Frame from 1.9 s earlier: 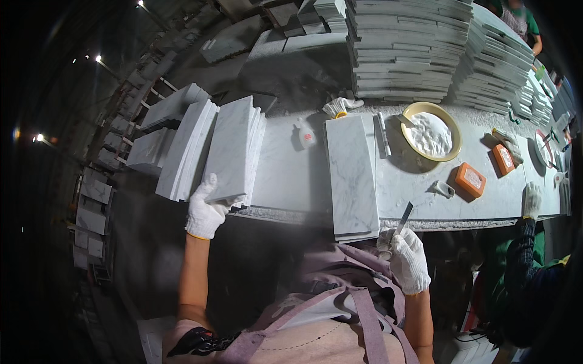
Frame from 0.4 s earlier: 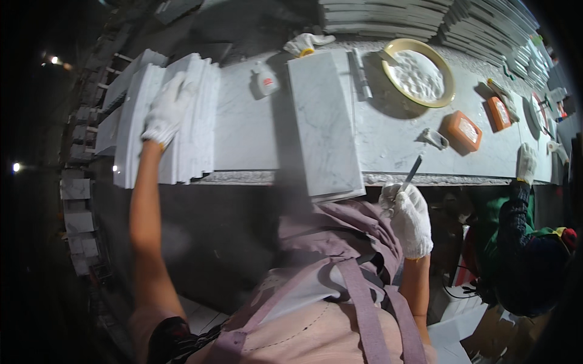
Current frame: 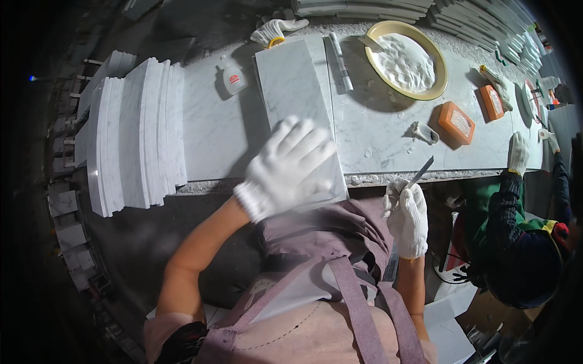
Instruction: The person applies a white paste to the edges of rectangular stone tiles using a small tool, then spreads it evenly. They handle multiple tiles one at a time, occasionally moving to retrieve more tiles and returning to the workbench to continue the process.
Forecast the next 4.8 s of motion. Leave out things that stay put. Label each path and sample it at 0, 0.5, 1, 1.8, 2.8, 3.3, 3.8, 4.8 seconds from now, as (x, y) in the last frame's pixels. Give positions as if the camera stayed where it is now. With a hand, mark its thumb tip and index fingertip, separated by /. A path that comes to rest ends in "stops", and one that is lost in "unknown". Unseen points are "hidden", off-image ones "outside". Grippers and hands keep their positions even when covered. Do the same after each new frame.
thin metal scraper blade: (420, 173) (405, 153) (364, 145) (427, 84) (421, 86) (421, 86) (421, 86) hidden
small glue bottle with red label: (232, 77) (232, 77) (232, 77) (232, 76) (220, 103) (211, 139) (184, 183) (133, 215)
left hand: (321, 175)/(320, 138) (338, 228)/(346, 205) (310, 185)/(310, 175) (241, 83)/(227, 80) (238, 112)/(223, 95) (214, 147)/(209, 135) (198, 199)/(189, 178) (134, 217)/(138, 211)
right hand: (404, 191)/(400, 187) (395, 175)/(393, 167) (362, 169)/(369, 151) (441, 97)/(439, 90) (389, 232)/(388, 239) (383, 247)/(385, 247) (383, 243)/(389, 241) (98, 160)/(94, 139)

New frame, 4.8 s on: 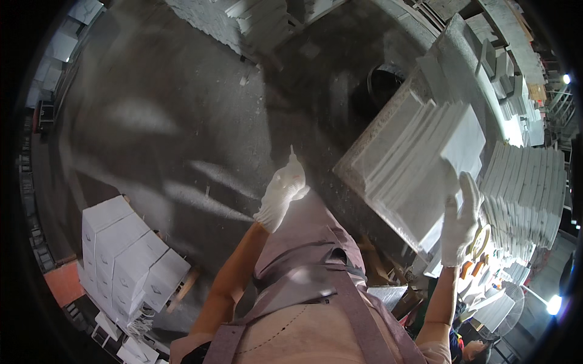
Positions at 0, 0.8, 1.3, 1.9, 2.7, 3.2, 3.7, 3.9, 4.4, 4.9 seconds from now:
small glue bottle with red label: (292, 171) (373, 54) hidden hidden hidden hidden hidden hidden hidden hidden
left hand: (300, 178)/(297, 168) (380, 65)/(373, 59) (333, 44)/(336, 58) outside outside (477, 22)/(476, 23) (503, 59)/(500, 60) (514, 76)/(510, 77) (518, 95)/(515, 96) (533, 121)/(532, 122)
right hand: (455, 198)/(465, 178) (421, 158)/(424, 143) (338, 45)/(320, 44) outside (469, 10)/(471, 14) (479, 34)/(477, 37) (514, 77)/(512, 76) (514, 93)/(511, 89) (528, 133)/(527, 134) (529, 155)/(527, 159)

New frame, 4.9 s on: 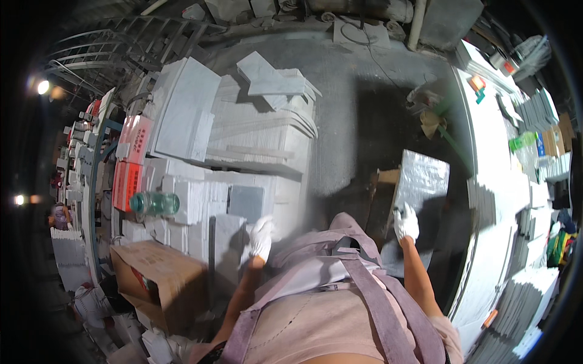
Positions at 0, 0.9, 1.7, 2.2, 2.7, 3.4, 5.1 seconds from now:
wooden stool with shiny silver top: (416, 207) hidden hidden hidden hidden hidden (407, 219)
left hand: (269, 222)/(272, 218) (310, 23)/(315, 29) outside outside outside outside outside
right hand: (397, 212)/(403, 208) (322, 20)/(316, 20) (337, 9)/(339, 10) (328, 2)/(325, 3) outside outside outside

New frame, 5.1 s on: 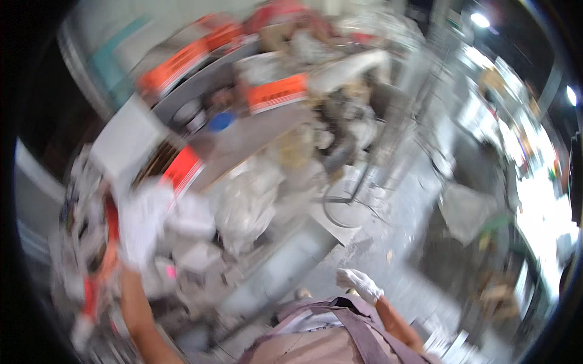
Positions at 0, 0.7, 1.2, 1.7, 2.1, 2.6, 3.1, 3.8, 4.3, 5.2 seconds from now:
small glue bottle with red label: hidden (437, 289) (483, 280) (522, 266) (531, 273) (538, 259) (535, 254) (527, 321) hidden hidden
small glue bottle with nozzle: (157, 196) (437, 282) (485, 273) (519, 265) (528, 271) (537, 255) (539, 245) (545, 292) hidden hidden
left hand: (170, 202)/(179, 198) (444, 277)/(441, 275) (497, 267)/(494, 267) (528, 243)/(527, 234) (540, 220)/(540, 228) (542, 250)/(538, 250) (541, 244)/(539, 243) (547, 293)/(544, 293) unknown
right hand: (348, 275)/(340, 273) (444, 286)/(414, 288) (487, 275)/(476, 270) (523, 265)/(520, 261) (531, 273)/(528, 269) (538, 256)/(536, 253) (537, 250)/(535, 248) (530, 320)/(525, 318) unknown

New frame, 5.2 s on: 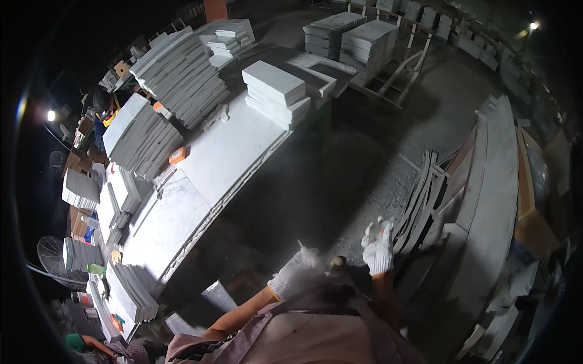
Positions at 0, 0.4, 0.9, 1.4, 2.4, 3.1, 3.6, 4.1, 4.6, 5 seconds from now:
small glue bottle with red label: (385, 235) (384, 157) (397, 79) (419, 80) (368, 31) (336, 24) (300, 20) (275, 20) (237, 24) (220, 33)
small glue bottle with nozzle: (307, 258) (334, 184) (365, 114) (381, 79) (350, 34) (319, 21) (278, 16) (258, 18) (236, 25) (218, 31)
left hand: (310, 271)/(312, 255) (339, 187)/(337, 181) (372, 117)/(369, 116) (386, 77)/(381, 79) (354, 32)/(352, 35) (319, 18)/(320, 22) (280, 14)/(279, 18) (259, 16)/(259, 19) (236, 23)/(237, 26) (217, 29)/(217, 32)
right hand: (390, 230)/(378, 225) (380, 152)/(376, 154) (391, 74)/(387, 78) (419, 78)/(413, 79) (367, 27)/(362, 33) (335, 23)/(334, 25) (300, 19)/(298, 24) (274, 20)/(273, 22) (236, 23)/(236, 26) (218, 33)/(221, 34)

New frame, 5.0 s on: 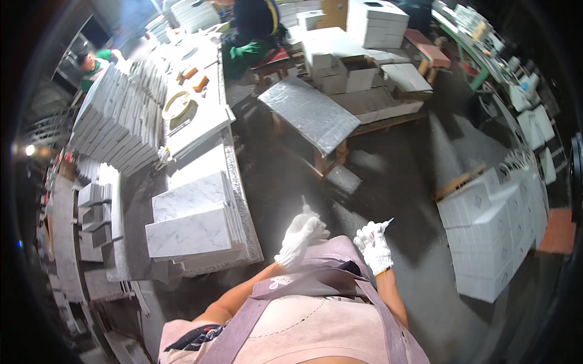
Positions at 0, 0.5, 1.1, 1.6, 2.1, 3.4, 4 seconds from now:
small glue bottle with red label: (377, 230) (343, 145) (337, 144) (346, 144) (389, 191) (344, 156) (351, 169)
small glue bottle with nozzle: (309, 218) (278, 202) (282, 181) (281, 184) (271, 170) (268, 156) (265, 161)
wooden stool with grey taped top: (308, 116) (309, 113) (307, 119) (314, 122) (350, 158) stops
left hand: (314, 220)/(315, 217) (280, 197)/(280, 200) (288, 175)/(288, 179) (284, 179)/(283, 181) (277, 168)/(273, 168) (274, 155)/(274, 152) (274, 163)/(268, 157)
right hand: (381, 224)/(374, 232) (343, 140)/(341, 143) (338, 135)/(335, 144) (346, 137)/(344, 141) (387, 183)/(384, 190) (337, 155)/(341, 157) (346, 166)/(348, 171)

